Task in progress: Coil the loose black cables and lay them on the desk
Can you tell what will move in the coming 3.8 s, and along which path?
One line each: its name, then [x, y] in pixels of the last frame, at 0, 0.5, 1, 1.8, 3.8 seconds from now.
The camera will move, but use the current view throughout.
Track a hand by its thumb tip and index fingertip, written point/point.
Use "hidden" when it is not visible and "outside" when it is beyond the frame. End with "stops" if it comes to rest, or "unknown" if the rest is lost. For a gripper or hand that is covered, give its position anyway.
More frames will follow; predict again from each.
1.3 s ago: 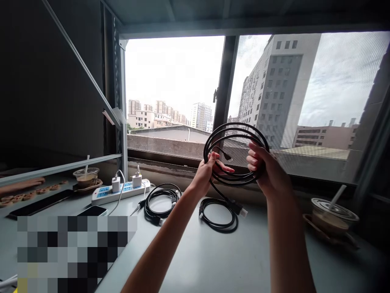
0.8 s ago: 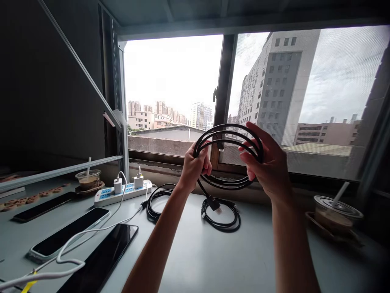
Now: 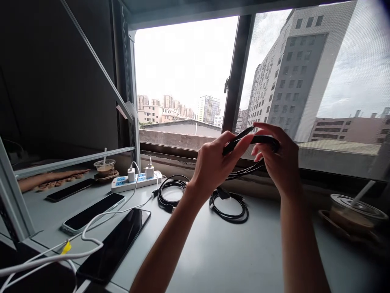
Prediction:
coiled black cable: [249, 152] [236, 153] [237, 150] [241, 159] [231, 206]
left hand: [251, 141]/[235, 155] [227, 132]/[209, 162] [230, 129]/[213, 161] [231, 129]/[224, 142] [221, 201]/[212, 189]
right hand: [254, 141]/[254, 123] [239, 144]/[236, 136] [245, 139]/[239, 157] [255, 144]/[256, 149] [243, 206]/[240, 196]

